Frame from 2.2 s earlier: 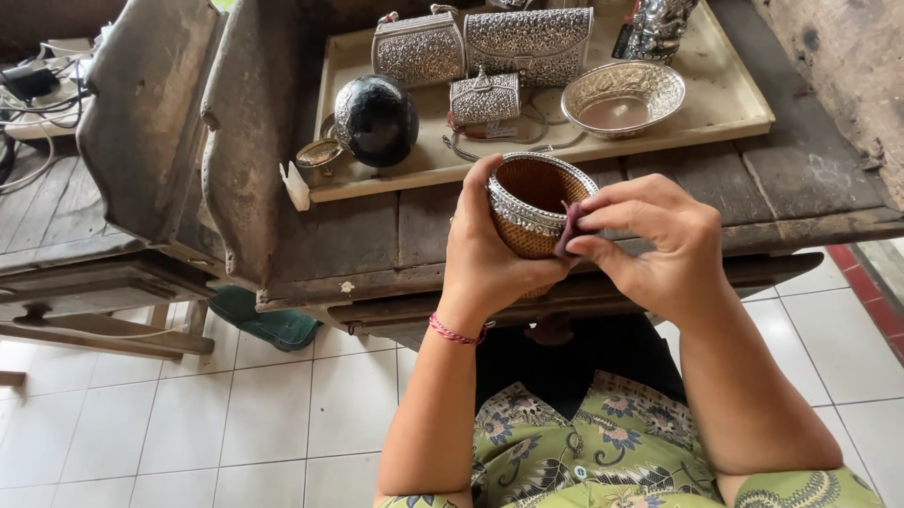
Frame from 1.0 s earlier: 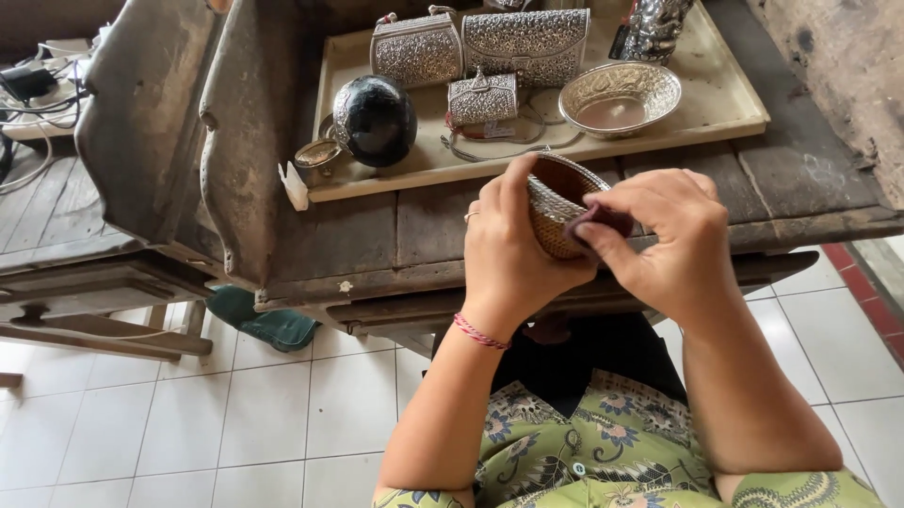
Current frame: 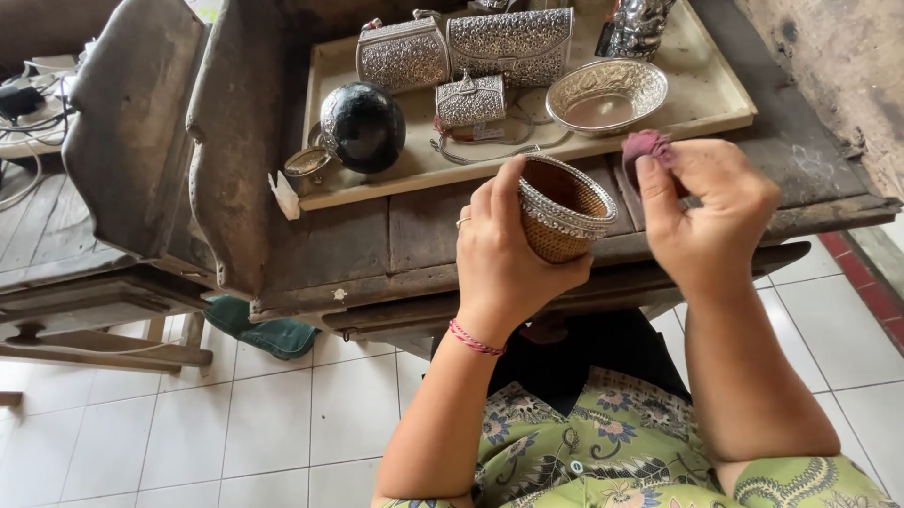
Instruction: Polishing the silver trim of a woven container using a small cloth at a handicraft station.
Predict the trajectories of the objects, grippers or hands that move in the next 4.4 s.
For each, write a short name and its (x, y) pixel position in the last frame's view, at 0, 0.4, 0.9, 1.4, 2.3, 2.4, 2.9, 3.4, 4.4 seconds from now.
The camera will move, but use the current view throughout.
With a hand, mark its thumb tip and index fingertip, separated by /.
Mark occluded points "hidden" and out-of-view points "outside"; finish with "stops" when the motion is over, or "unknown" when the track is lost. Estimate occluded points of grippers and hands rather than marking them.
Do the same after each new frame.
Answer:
woven container with silver trim: (564, 209) (550, 209) (544, 212) stops
small maroon polishing cloth: (646, 152) (578, 220) (576, 233) (569, 235) (586, 243) (595, 243) (575, 252) (585, 250) (584, 247)
left hand: (580, 256)/(522, 160) (579, 257)/(515, 161) (573, 263)/(507, 168) (571, 261)/(502, 167) (566, 267)/(497, 174) (566, 273)/(498, 173) (571, 269)/(505, 171) (570, 271)/(502, 178) (570, 264)/(503, 170)
right hand: (646, 154)/(641, 145) (569, 234)/(582, 211) (577, 240)/(577, 217) (571, 233)/(572, 210) (561, 259)/(568, 234) (575, 261)/(566, 234) (573, 253)/(560, 233) (571, 256)/(559, 238) (572, 253)/(561, 225)

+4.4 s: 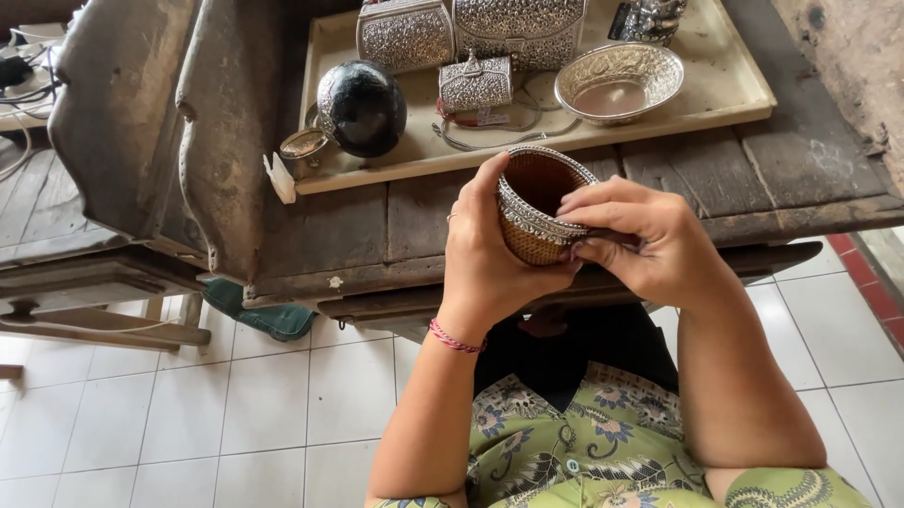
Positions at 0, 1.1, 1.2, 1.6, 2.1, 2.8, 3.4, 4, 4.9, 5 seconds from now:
right hand: (577, 250)/(566, 220) (566, 252)/(588, 248) (567, 246)/(588, 248) (568, 247)/(592, 250) (565, 245)/(582, 233) (579, 259)/(566, 236) (560, 260)/(571, 239) (563, 264)/(567, 244) (554, 255)/(574, 248) (561, 265)/(559, 243)

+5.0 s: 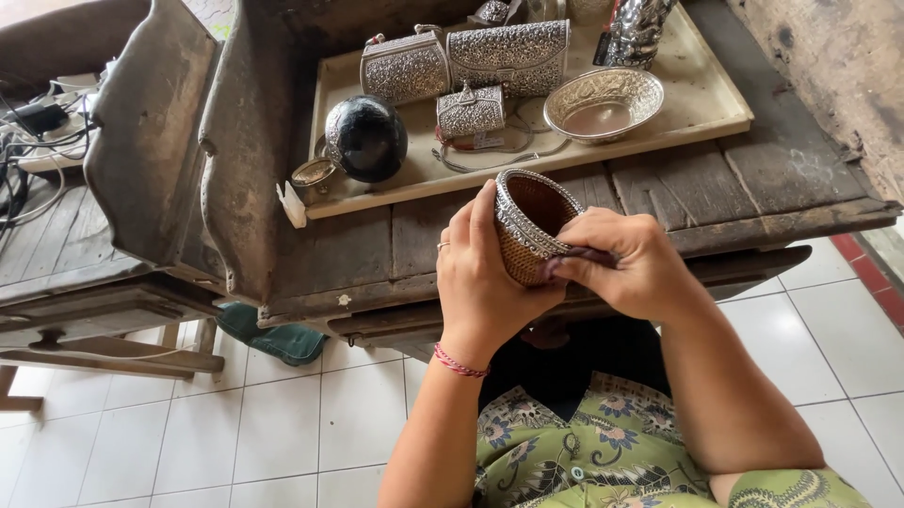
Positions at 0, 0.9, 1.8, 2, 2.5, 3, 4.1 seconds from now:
small maroon polishing cloth: (576, 260) (576, 258) (568, 252) (576, 258) (567, 254) (566, 250) (563, 238)
left hand: (560, 277)/(489, 186) (561, 282)/(496, 185) (567, 274)/(494, 183) (561, 282)/(493, 187) (560, 276)/(492, 184) (561, 273)/(490, 184) (549, 269)/(471, 177)
right hand: (552, 274)/(549, 253) (552, 271)/(554, 262) (548, 258)/(565, 253) (558, 267)/(561, 255) (551, 260)/(558, 253) (549, 256)/(557, 247) (549, 251)/(556, 224)

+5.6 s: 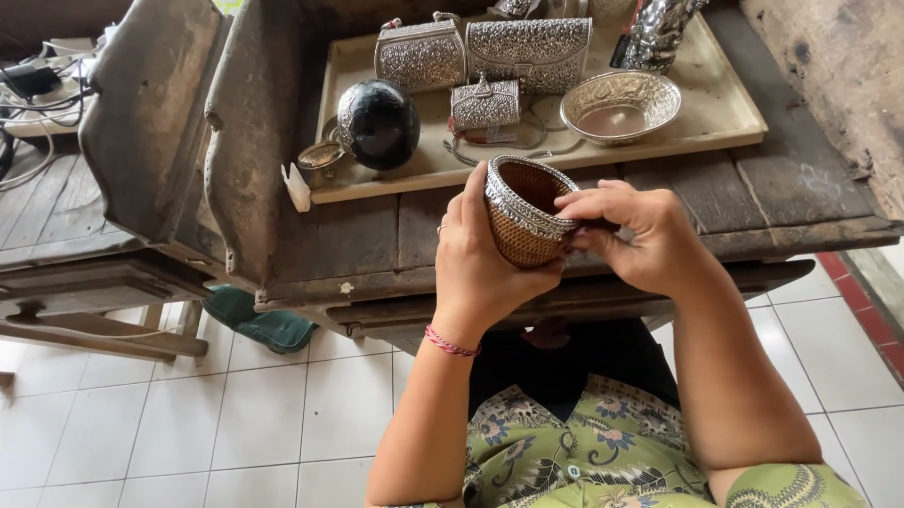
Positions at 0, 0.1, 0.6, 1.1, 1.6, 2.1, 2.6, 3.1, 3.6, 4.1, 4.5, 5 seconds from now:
woven container with silver trim: (530, 213) (532, 211) (535, 212) (530, 214) (542, 226) (553, 227) (550, 228) (548, 228) (548, 227) (543, 225) (537, 223) (531, 223)
small maroon polishing cloth: (585, 236) (585, 234) (588, 237) (585, 240) (578, 261) (590, 262) (586, 263) (580, 264) (579, 264) (575, 266) (573, 259) (567, 259)
left hand: (556, 269)/(484, 166) (557, 267)/(483, 164) (560, 268)/(487, 164) (555, 268)/(484, 166) (561, 291)/(498, 183) (572, 286)/(518, 175) (568, 289)/(516, 174) (568, 291)/(512, 174) (567, 285)/(511, 173) (563, 286)/(503, 174) (555, 283)/(498, 170) (551, 282)/(490, 171)
right hand: (573, 238)/(565, 220) (580, 235)/(566, 217) (579, 238)/(568, 218) (577, 239)/(567, 221) (575, 252)/(571, 235) (584, 256)/(580, 229) (573, 258)/(566, 237) (573, 256)/(563, 239) (572, 252)/(569, 238) (565, 260)/(574, 238) (559, 255)/(574, 239) (555, 251)/(570, 236)

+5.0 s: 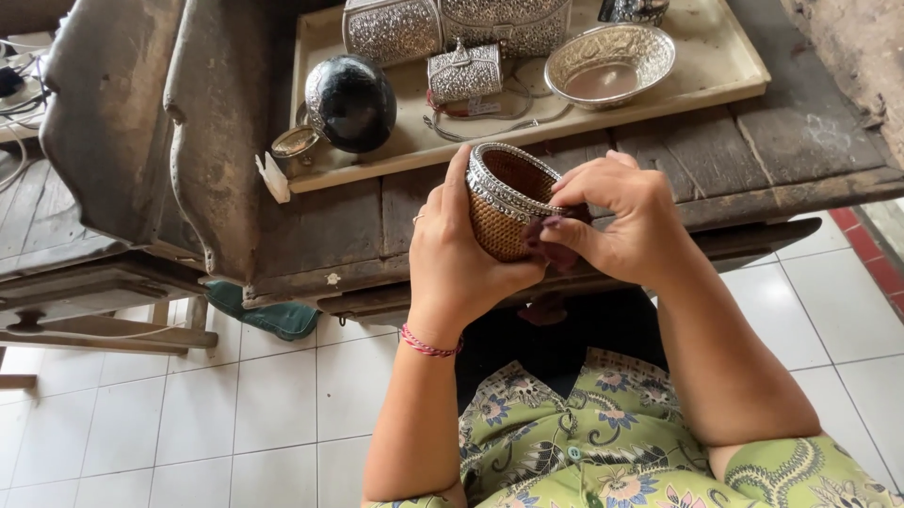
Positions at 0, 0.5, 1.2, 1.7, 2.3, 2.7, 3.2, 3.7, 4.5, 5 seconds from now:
woven container with silver trim: (511, 202) (511, 203) (503, 202) (495, 224) (515, 238) (518, 236) (519, 236) (519, 232) (510, 221) (513, 221)
small maroon polishing cloth: (552, 238) (552, 242) (554, 241) (560, 257) (546, 256) (547, 253) (550, 257) (559, 260) (551, 253) (548, 257)
left hand: (537, 263)/(464, 148) (538, 263)/(465, 147) (531, 262)/(458, 149) (522, 278)/(455, 161) (548, 298)/(493, 178) (538, 294)/(505, 173) (536, 295)/(515, 170) (539, 286)/(511, 168) (530, 274)/(499, 182) (532, 281)/(500, 183)
right hand: (539, 231)/(554, 214) (541, 233)/(552, 214) (545, 229)/(541, 205) (553, 243)/(544, 222) (541, 238)/(551, 238) (543, 233)/(559, 240) (551, 237)/(558, 247) (554, 244)/(555, 235) (552, 239)/(557, 248) (552, 242)/(556, 250)

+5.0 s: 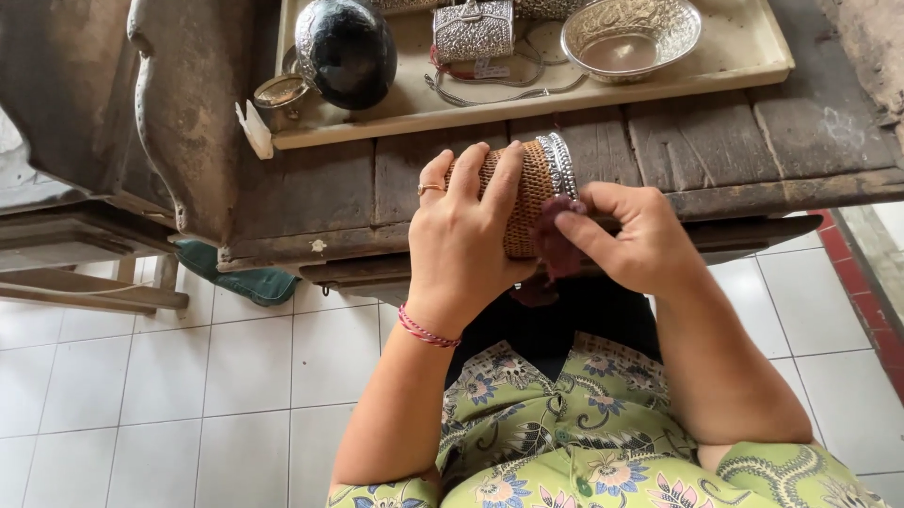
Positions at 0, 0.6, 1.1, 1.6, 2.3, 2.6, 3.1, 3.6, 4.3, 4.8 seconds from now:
small maroon polishing cloth: (557, 236) (561, 256) (562, 258) (560, 266) (553, 220) (553, 239) (555, 231) (551, 222) (546, 199) (547, 183)
left hand: (535, 259)/(514, 151) (534, 260)/(514, 154) (530, 264)/(516, 154) (553, 252)/(516, 151) (526, 256)/(517, 140) stops
right hand: (563, 220)/(565, 229) (565, 245)/(559, 229) (565, 244)/(559, 233) (560, 254)/(560, 232) (563, 207)/(568, 225) (558, 224)/(573, 234) (557, 215)/(563, 220) (564, 208)/(575, 227) (558, 182)/(571, 215) (555, 168)/(573, 202)

